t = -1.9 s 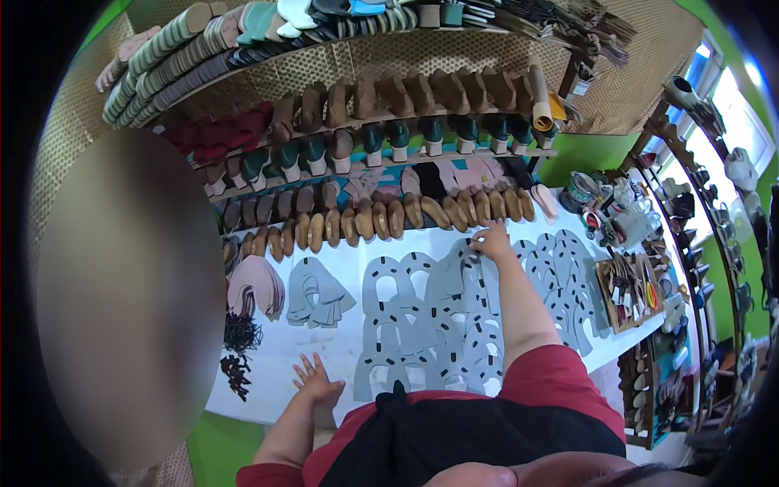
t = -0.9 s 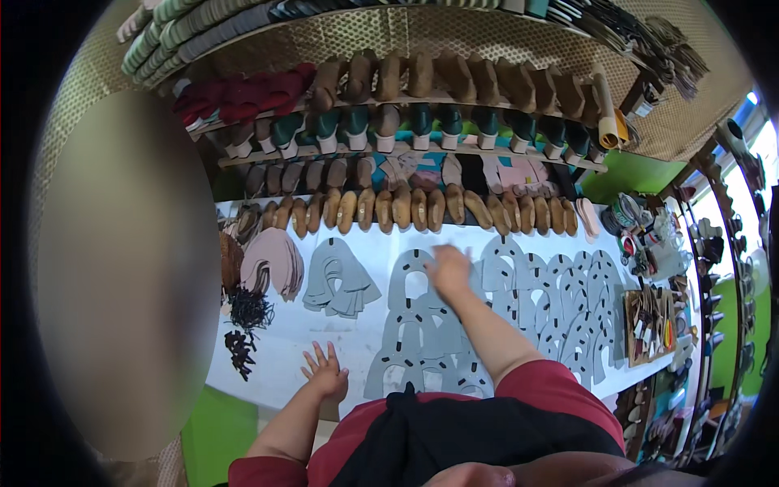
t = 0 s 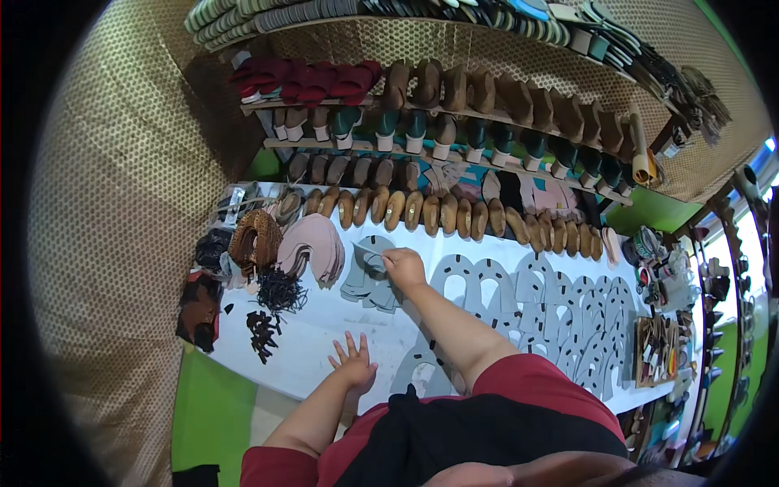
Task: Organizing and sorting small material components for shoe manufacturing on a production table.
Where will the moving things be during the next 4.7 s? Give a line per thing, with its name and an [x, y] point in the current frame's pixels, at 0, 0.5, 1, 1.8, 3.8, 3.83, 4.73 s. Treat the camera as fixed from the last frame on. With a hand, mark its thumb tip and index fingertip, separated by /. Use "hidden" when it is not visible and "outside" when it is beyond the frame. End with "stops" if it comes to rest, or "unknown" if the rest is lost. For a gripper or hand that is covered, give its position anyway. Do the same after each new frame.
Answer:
gray U-shaped shoe upper: [375, 256] [357, 324] [334, 351] [323, 344] stops
right hand: [384, 259]/[382, 253] [376, 321]/[376, 315] [346, 346]/[351, 337] [299, 352]/[304, 342] [349, 337]/[351, 333] [349, 337]/[350, 333] [348, 345]/[346, 340]

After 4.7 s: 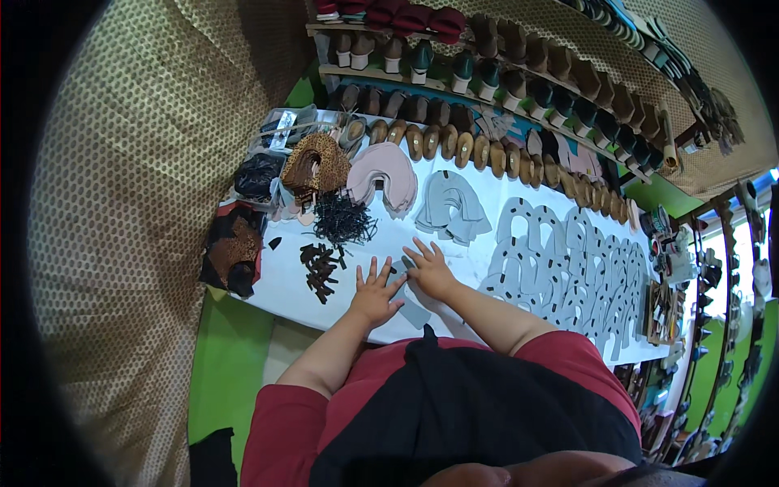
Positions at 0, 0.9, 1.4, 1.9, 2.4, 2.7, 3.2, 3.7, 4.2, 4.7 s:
small black tab: hidden hidden hidden hidden hidden hidden hidden hidden [336, 287] [355, 295]
left hand: [402, 303]/[405, 276] [404, 276]/[401, 277] [406, 278]/[405, 275] [398, 275]/[397, 276] [385, 268]/[382, 260] [410, 295]/[409, 268] [390, 291]/[387, 261] [309, 293]/[289, 271] unknown
right hand: [413, 279]/[410, 274] [419, 292]/[410, 275] stops

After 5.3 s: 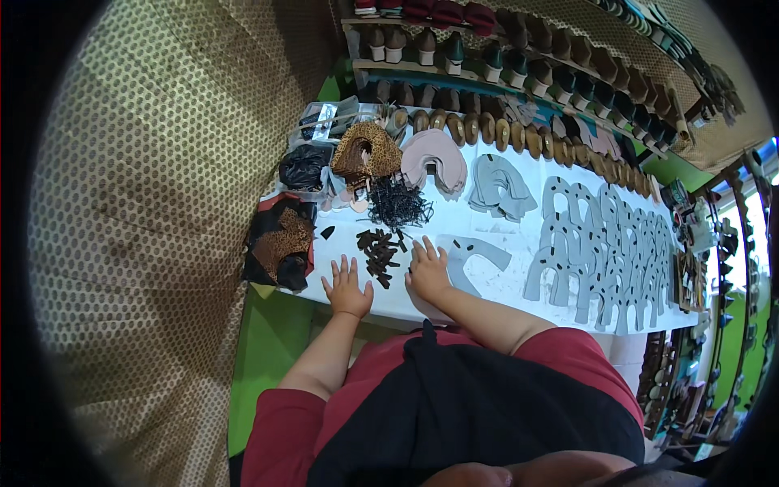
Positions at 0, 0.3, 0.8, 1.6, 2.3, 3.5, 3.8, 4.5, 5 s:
gray U-shaped shoe upper: [463, 251] [463, 251] [461, 254] [458, 252] [462, 249] [468, 252] [477, 253] [492, 260] [517, 274]
small black tab: [410, 270] [415, 273] [461, 261] [443, 253] [450, 258] [451, 247] [458, 251] hidden hidden
right hand: [408, 277]/[415, 263] [422, 274]/[421, 264] [463, 265]/[465, 267] [453, 277]/[456, 265] [451, 281]/[456, 265] [465, 270]/[471, 253] [474, 263]/[491, 228] [500, 266]/[501, 258] [516, 280]/[517, 268]

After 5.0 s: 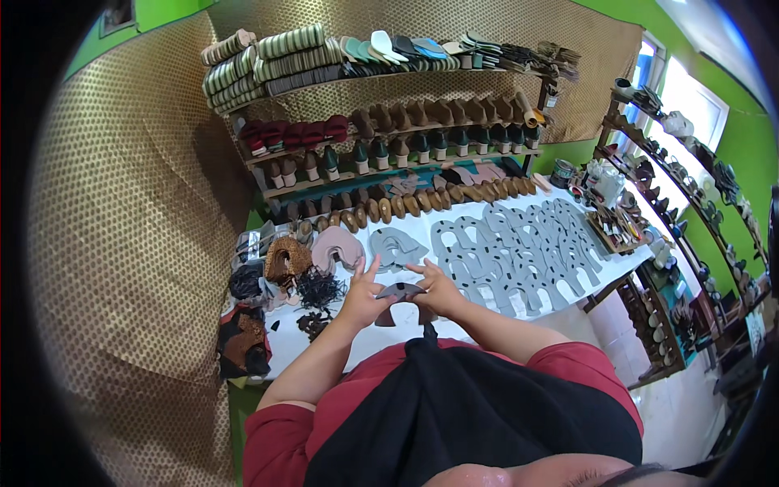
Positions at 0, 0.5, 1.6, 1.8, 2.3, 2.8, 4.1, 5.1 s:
gray U-shaped shoe upper: [400, 293] [463, 262] [472, 218] stops
gray U-shaped shoe upper: [388, 241] [388, 241] [388, 241] [388, 241] [388, 241] [388, 241] [407, 237] [426, 296]
left hand: [394, 301]/[393, 293] [448, 277]/[441, 266] [414, 322]/[377, 304] [413, 325]/[376, 307] [410, 329]/[374, 309] [413, 323]/[377, 302] [402, 312]/[372, 300] [411, 307]/[409, 309]
right hand: [411, 302]/[409, 293] [471, 268]/[469, 260] [478, 216]/[481, 212] [473, 218]/[481, 204] [461, 228]/[467, 213] [438, 232]/[441, 218] [422, 245]/[421, 243] [438, 276]/[437, 273]

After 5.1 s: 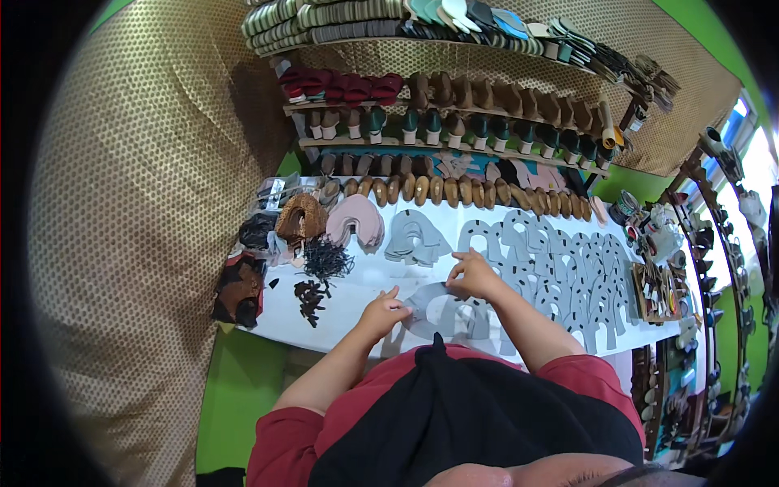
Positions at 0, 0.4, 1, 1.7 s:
gray U-shaped shoe upper: [428, 304] [380, 306] stops
left hand: [409, 311]/[407, 311] [348, 312]/[327, 286] [305, 315]/[296, 292] [318, 323]/[321, 318]
right hand: [449, 288]/[449, 284] [391, 305]/[397, 279] [380, 328]/[376, 303] [366, 322]/[365, 296]

